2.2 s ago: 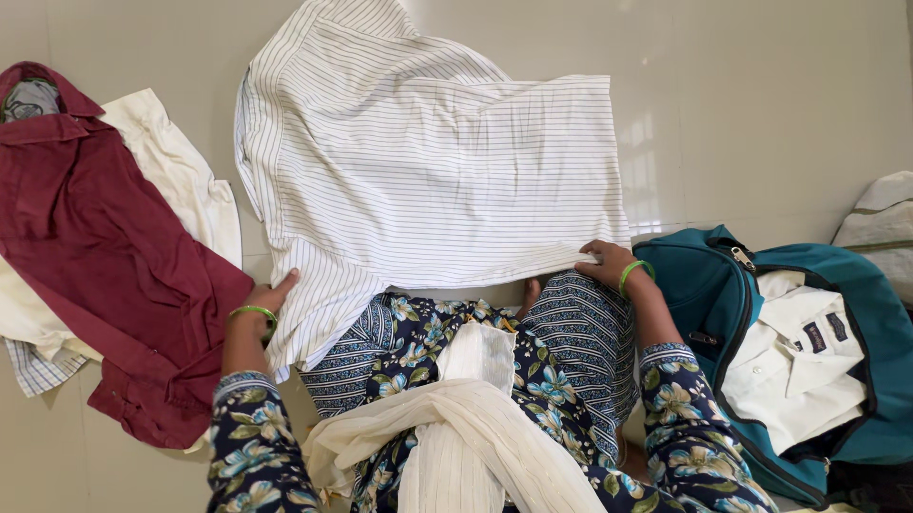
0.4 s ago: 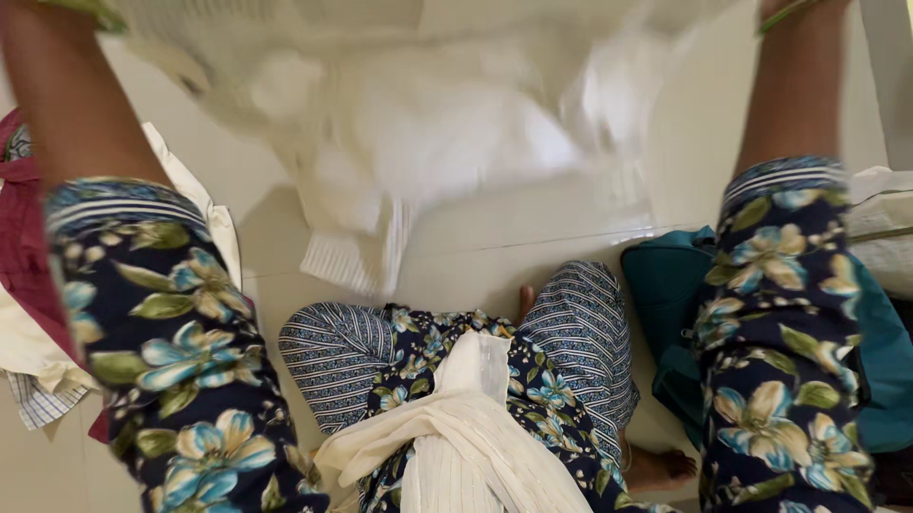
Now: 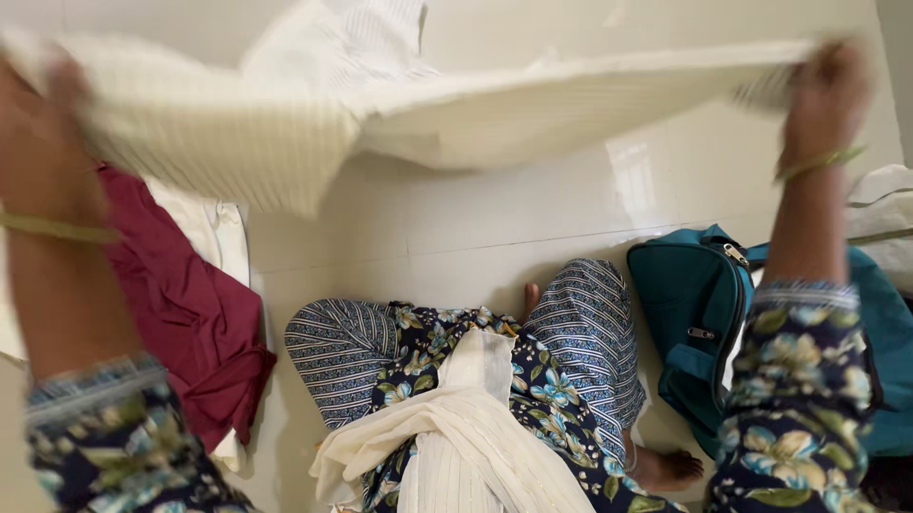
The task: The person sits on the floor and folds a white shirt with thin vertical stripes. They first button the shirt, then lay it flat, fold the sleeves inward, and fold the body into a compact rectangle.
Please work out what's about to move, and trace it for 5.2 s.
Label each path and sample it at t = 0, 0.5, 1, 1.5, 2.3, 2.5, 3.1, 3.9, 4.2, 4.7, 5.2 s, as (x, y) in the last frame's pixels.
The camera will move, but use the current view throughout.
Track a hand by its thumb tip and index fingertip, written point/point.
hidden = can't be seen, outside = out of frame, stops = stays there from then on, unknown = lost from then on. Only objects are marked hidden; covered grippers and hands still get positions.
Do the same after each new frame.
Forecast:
white shirt with thin stripes: (414, 107) (446, 217) (446, 207) (448, 195) (446, 132) (450, 132) (444, 144) stops
left hand: (119, 114)/(101, 132) (250, 355)/(232, 334) (315, 233)/(300, 204) (346, 252)/(337, 188) (334, 187)/(291, 144) (289, 192)/(247, 190) (298, 212)/(284, 198) (296, 205)/(289, 202) (276, 184)/(271, 183) (295, 220)/(267, 196) (304, 231)/(268, 228)
right hand: (796, 83)/(799, 91) (635, 293)/(625, 285) (558, 246)/(564, 212) (540, 239)/(558, 174) (561, 179)/(589, 118) (553, 191)/(570, 136) (498, 277)/(506, 211) (499, 281)/(506, 214) stops

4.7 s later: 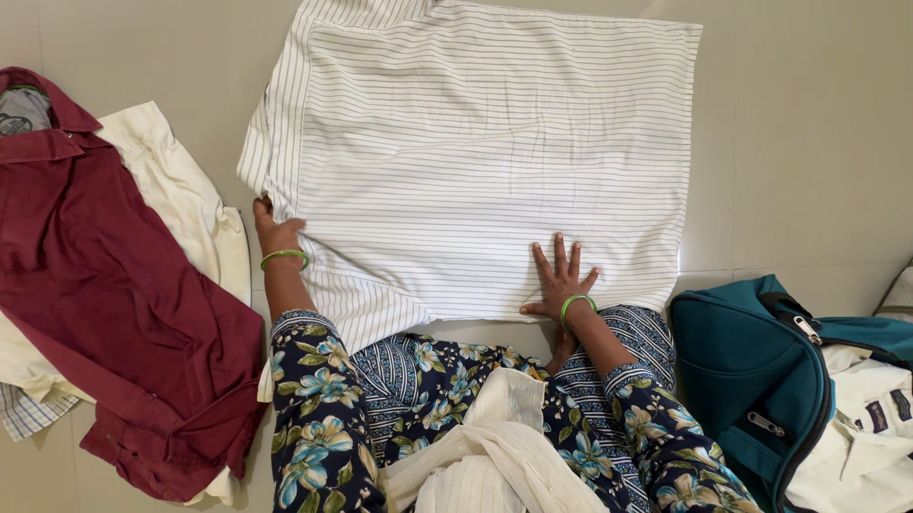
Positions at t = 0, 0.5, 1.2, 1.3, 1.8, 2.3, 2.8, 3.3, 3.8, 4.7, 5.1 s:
left hand: (304, 221)/(275, 192) (314, 235)/(272, 227) (293, 263)/(262, 240) (317, 248)/(300, 219) (356, 258)/(321, 189) (360, 255)/(314, 196) (372, 250)/(362, 212) (546, 281)/(546, 243) (451, 225)/(433, 195) unknown
right hand: (520, 315)/(534, 245) (519, 315)/(533, 245) (600, 267)/(628, 237) (574, 263)/(596, 228) (569, 272)/(614, 217) (601, 271)/(640, 212) (633, 278)/(676, 228) (560, 250)/(564, 212) (635, 208)/(660, 185) (636, 197)/(659, 173) (565, 248)/(567, 205)

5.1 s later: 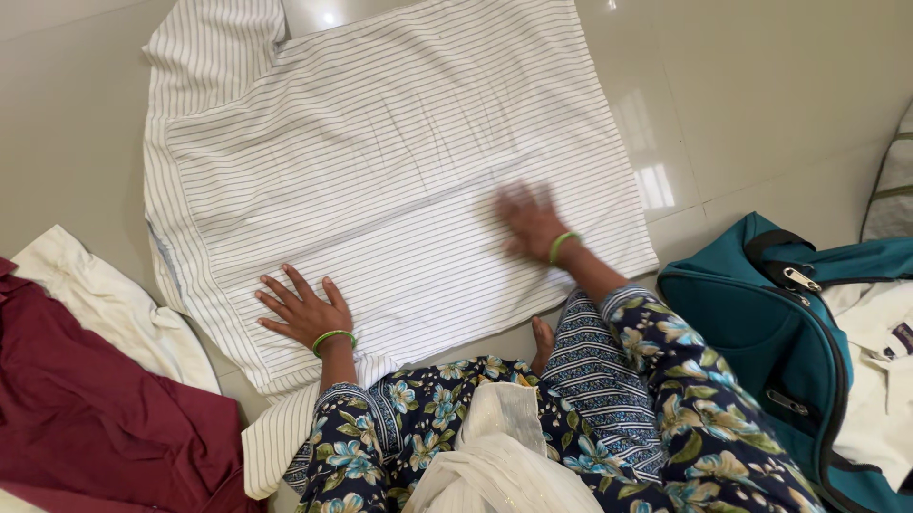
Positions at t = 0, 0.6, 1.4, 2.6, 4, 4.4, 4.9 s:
left hand: (325, 278)/(282, 264) (320, 278)/(277, 263) (324, 285)/(279, 270) (322, 294)/(276, 279) stops
right hand: (508, 246)/(499, 201) (582, 248)/(599, 190) (486, 178)/(483, 139) (607, 114)/(619, 109) (510, 156)/(502, 131) (561, 113)/(561, 101) (557, 104)/(564, 101)

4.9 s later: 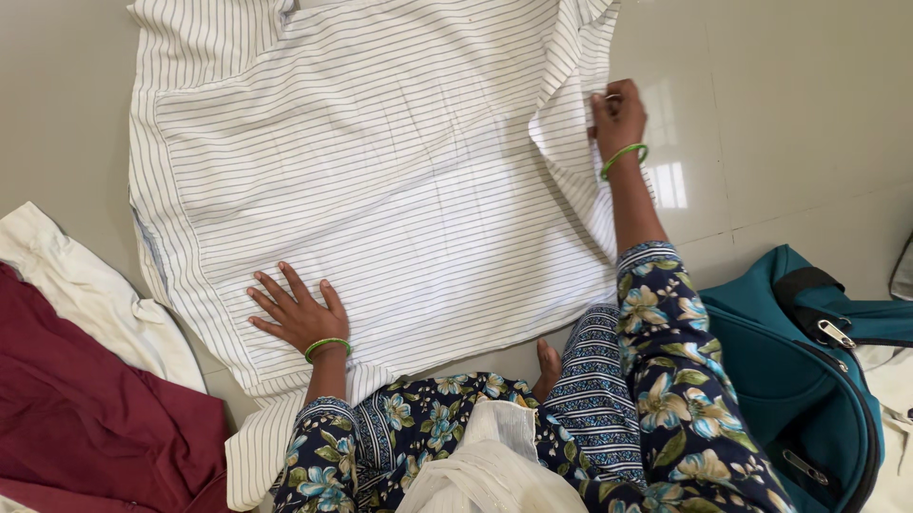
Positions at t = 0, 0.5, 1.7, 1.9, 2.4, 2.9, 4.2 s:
right hand: (594, 101)/(602, 99) (692, 91)/(691, 85) (503, 169)/(506, 154) (576, 96)/(579, 79) (601, 10)/outside outside (470, 228)/(470, 187)

